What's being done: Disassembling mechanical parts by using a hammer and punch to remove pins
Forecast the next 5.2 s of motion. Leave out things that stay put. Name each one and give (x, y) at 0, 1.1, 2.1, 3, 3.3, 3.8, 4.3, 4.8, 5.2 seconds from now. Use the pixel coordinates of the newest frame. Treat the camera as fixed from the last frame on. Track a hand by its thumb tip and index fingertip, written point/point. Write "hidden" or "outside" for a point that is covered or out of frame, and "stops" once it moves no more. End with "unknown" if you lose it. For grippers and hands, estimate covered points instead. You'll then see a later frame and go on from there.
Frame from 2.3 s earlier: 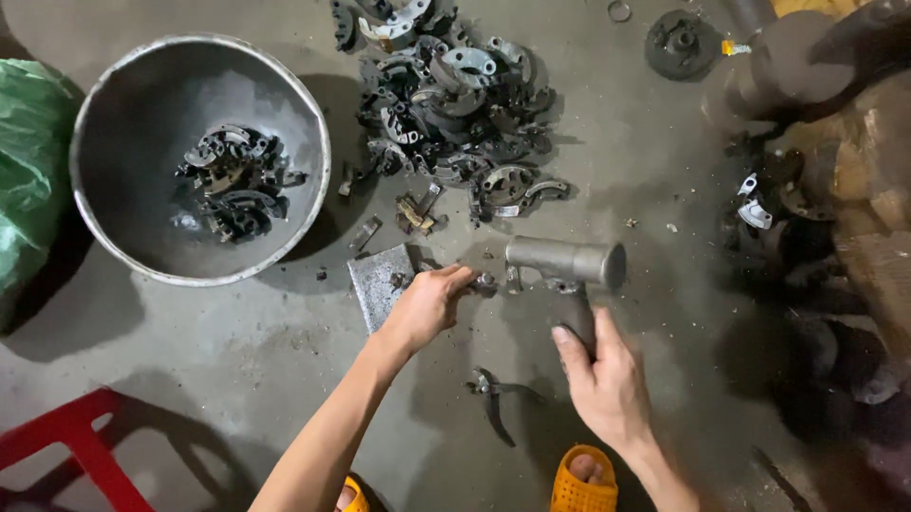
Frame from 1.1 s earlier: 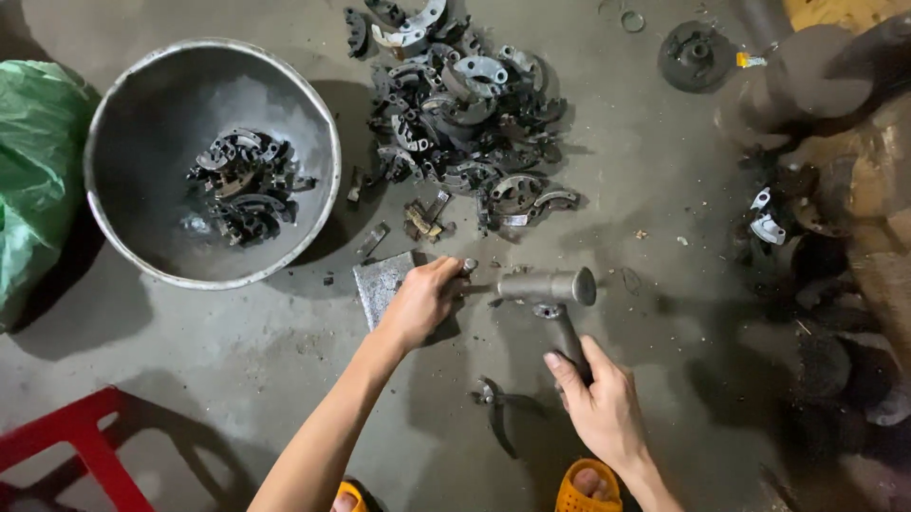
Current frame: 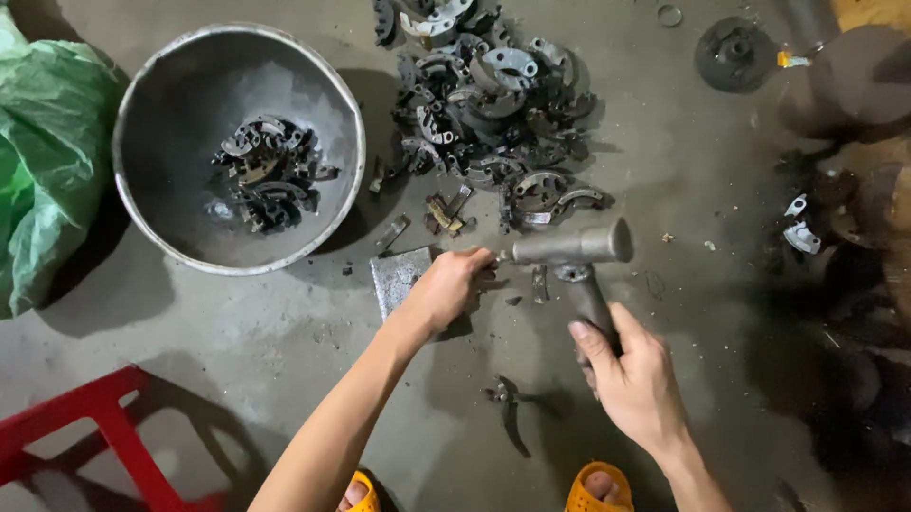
metal hammer: (582, 283) (631, 260) (657, 256) (659, 246) stops
steel punch: (491, 265) (486, 281) (515, 333) stops
curved dark clutch shoe: hidden (457, 276) (399, 231) hidden hidden hidden hidden hidden hidden
curved gray clutch shoe: hidden hidden hidden (486, 187) (515, 216) (464, 173) (283, 151) stops
curved black clutch shoe: hidden hidden hidden hidden hidden hidden hidden (450, 124) (498, 153)
left hand: (480, 284)/(486, 276) (494, 303)/(503, 297) (401, 231)/(393, 195) (496, 184)/(498, 172) (498, 214)/(511, 206) (448, 192)/(454, 179) (424, 159)/(410, 136) (450, 117)/(446, 99) (466, 155)/(476, 140)
right hand: (577, 320)/(582, 357) (620, 297)/(649, 277) (643, 276)/(665, 266) (643, 271)/(667, 256) (645, 272)/(669, 259) (647, 273)/(669, 261) (644, 271)/(667, 258) (649, 268)/(672, 257) (652, 270)/(674, 260)

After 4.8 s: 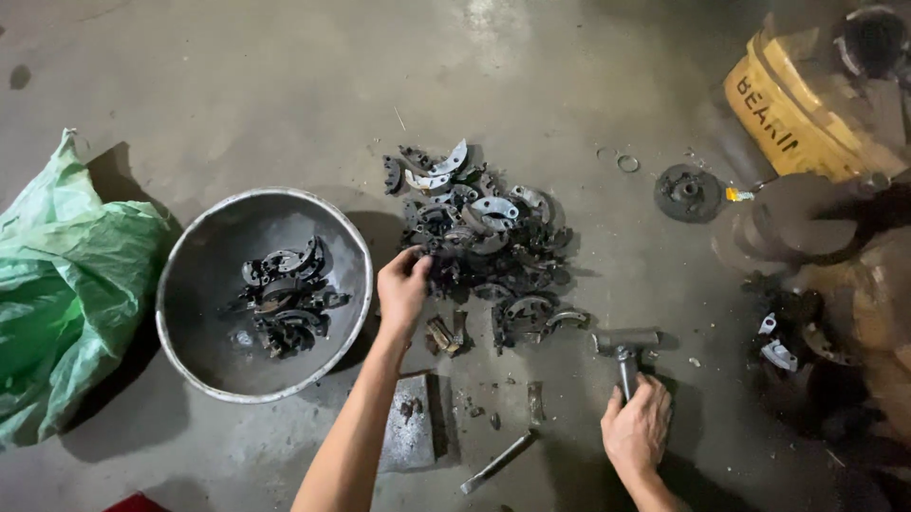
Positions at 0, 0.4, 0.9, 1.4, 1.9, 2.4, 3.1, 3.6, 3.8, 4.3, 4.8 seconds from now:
metal hammer: (626, 368) (630, 371) (630, 376) (629, 371) (630, 373) (634, 379) (496, 452) (453, 462) (436, 429) (431, 431) (438, 427)
curved black clutch shoe: (431, 259) (472, 285) (347, 275) (319, 327) stops
curved dark clutch shoe: hidden hidden hidden hidden (405, 358) (372, 427) (398, 430) (400, 420) stops
left hand: (425, 263)/(423, 248) (435, 302)/(445, 287) (324, 296)/(324, 271) (421, 298)/(427, 263) (397, 396)/(401, 389) (384, 450)/(338, 414) (419, 459)/(365, 417) (407, 446)/(398, 434) (418, 449)/(404, 452) stops
right hand: (618, 392)/(638, 381) (621, 395)/(639, 385) (620, 397)/(640, 384) (619, 393)/(638, 381) (620, 395)/(639, 381) (638, 417)/(650, 394) (485, 476)/(486, 461) (434, 484)/(444, 478) (426, 457)/(446, 458) (418, 455)/(433, 448) (422, 448)/(434, 429)

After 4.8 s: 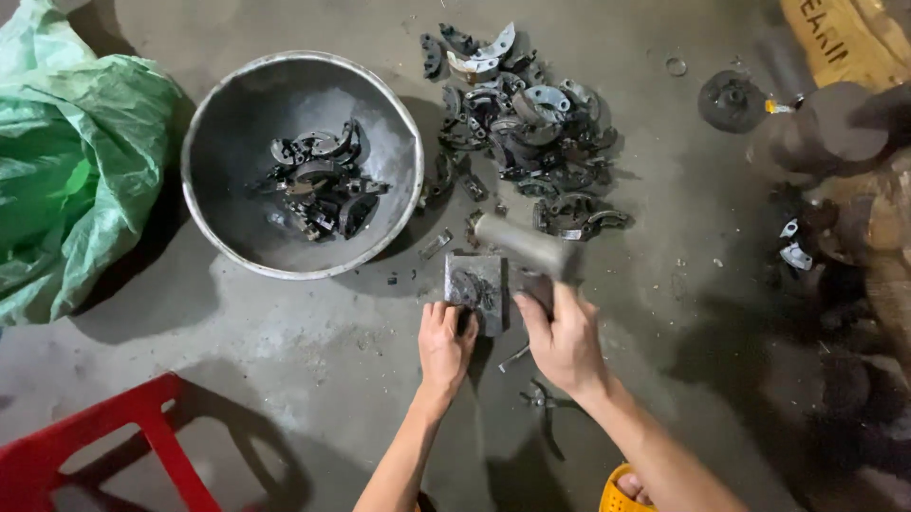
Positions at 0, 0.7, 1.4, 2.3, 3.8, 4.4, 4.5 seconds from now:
metal hammer: (535, 279) (500, 287) (546, 303) (534, 279) (529, 287) (640, 299) (659, 301)
curved dark clutch shoe: (467, 292) (462, 295) (463, 295) (462, 294) (480, 291) (484, 299) (487, 291)
left hand: (475, 317)/(465, 316) (474, 318)/(461, 319) (474, 318)/(463, 321) (449, 303)/(446, 310) (465, 309)/(459, 303) (481, 323)/(475, 281) (474, 311)/(489, 292)
right hand: (521, 296)/(529, 281) (493, 313)/(507, 306) (518, 315)/(526, 330) (521, 302)/(537, 312) (524, 312)/(537, 311) (633, 324)/(653, 310) (650, 326)/(671, 313)

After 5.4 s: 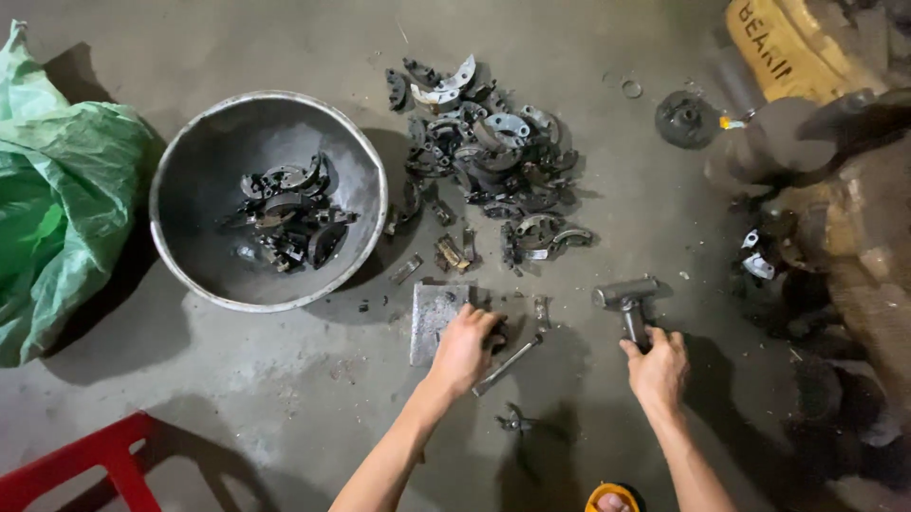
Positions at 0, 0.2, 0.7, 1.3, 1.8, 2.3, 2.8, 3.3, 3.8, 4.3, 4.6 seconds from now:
metal hammer: (632, 317) (641, 316) (636, 316) (636, 316) (636, 316) (630, 314) (588, 332) (578, 340) (587, 343) (575, 346) (587, 341)
steel punch: (507, 364) (507, 364) (507, 364) (507, 364) (477, 285) (492, 297) (496, 303) (501, 305) (502, 313) (518, 311) (521, 312)
rectangular metal block: (438, 323) (449, 320) (457, 326) (434, 314) (440, 310) stops
left hand: (502, 341)/(500, 324) (474, 318)/(474, 291) (446, 380)/(436, 290) (464, 345)/(464, 316) (471, 275)/(487, 292) (485, 314)/(485, 313) (485, 322)/(491, 311) (481, 322)/(489, 316) (486, 325)/(486, 316) (504, 326)/(513, 326) (500, 323)/(508, 319)
right hand: (624, 347)/(647, 333) (628, 346)/(653, 333) (508, 340)/(516, 327) (535, 352)/(528, 344) (610, 328)/(635, 299) (623, 346)/(640, 337) (581, 368)/(594, 313) (575, 377)/(583, 327) (569, 366)/(570, 320) (563, 362)/(560, 329) (572, 361)/(574, 337)

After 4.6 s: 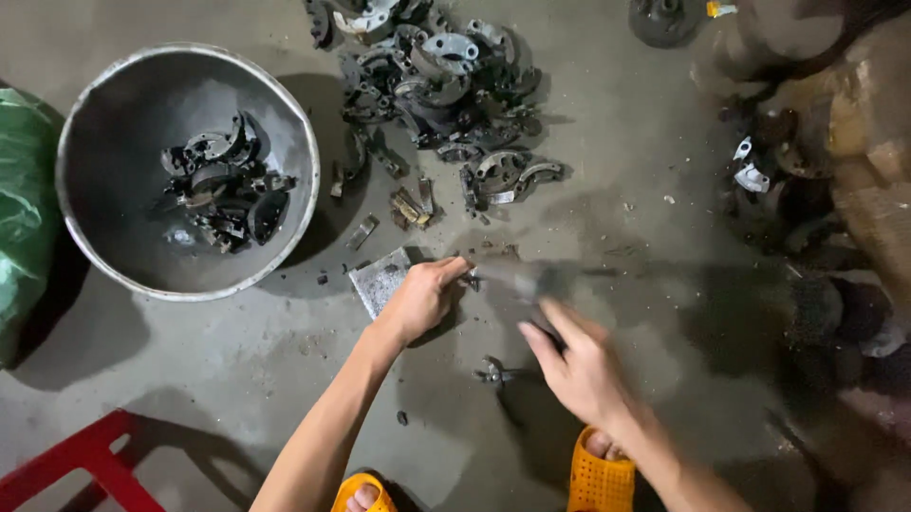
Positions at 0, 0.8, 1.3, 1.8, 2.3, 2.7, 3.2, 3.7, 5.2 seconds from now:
metal hammer: (537, 306) (526, 308) (518, 314) (516, 322) (519, 294) (509, 283) (525, 294) (504, 306) (523, 265)
steel punch: (467, 277) (455, 275) (429, 268) (440, 273) (453, 269) (455, 277) (412, 264) (428, 269) (391, 257)
left hand: (455, 287)/(462, 282) (433, 295)/(446, 281) (427, 283)/(440, 262) (432, 290)/(432, 280) (435, 297)/(450, 276) (440, 296)/(452, 286) (412, 282)/(414, 276) (415, 295)/(429, 269) (393, 278)/(402, 261)
right hand: (525, 327)/(527, 300) (523, 340)/(530, 293) (512, 347)/(522, 289) (514, 360)/(524, 304) (516, 319)/(514, 286) (510, 306)/(506, 270) (522, 340)/(536, 278) (505, 345)/(513, 287) (518, 305)/(533, 241)

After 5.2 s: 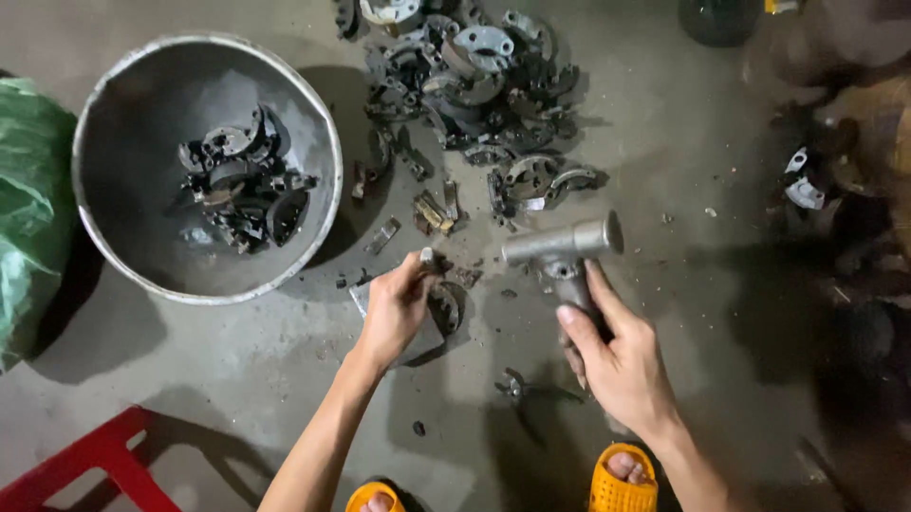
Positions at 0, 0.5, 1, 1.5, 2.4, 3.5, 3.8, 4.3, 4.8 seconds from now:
metal hammer: (571, 282) (545, 302) (546, 300) (542, 288) (606, 258) (608, 260) (595, 269) (540, 250) (581, 295)
steel punch: (426, 262) (447, 269) (462, 277) (453, 272) (360, 301) (440, 270) (441, 269) (445, 264) (420, 267)
left hand: (426, 284)/(437, 267) (441, 289)/(438, 282) (435, 298)/(461, 269) (444, 295)/(449, 279) (388, 299)/(383, 298) (432, 289)/(437, 285) (434, 287)/(437, 284) (429, 294)/(440, 280) (440, 283)/(432, 282)
right hand: (563, 322)/(581, 254) (542, 342)/(554, 279) (546, 343)/(556, 274) (543, 316)/(538, 262) (474, 316)/(488, 297) (600, 299)/(624, 282) (580, 301)/(591, 316) (535, 285)/(552, 223) (568, 326)/(580, 286)

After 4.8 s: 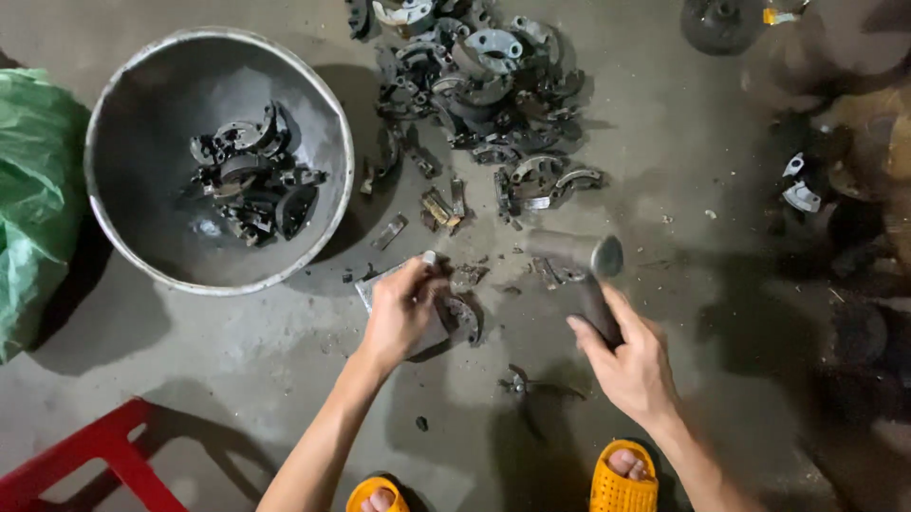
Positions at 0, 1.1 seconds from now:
steel punch: (427, 263) (362, 297)
curved dark clutch shoe: (467, 316) (454, 290)
left hand: (447, 280)/(439, 279) (385, 299)/(381, 302)
right hand: (573, 323)/(585, 284) (445, 308)/(457, 281)

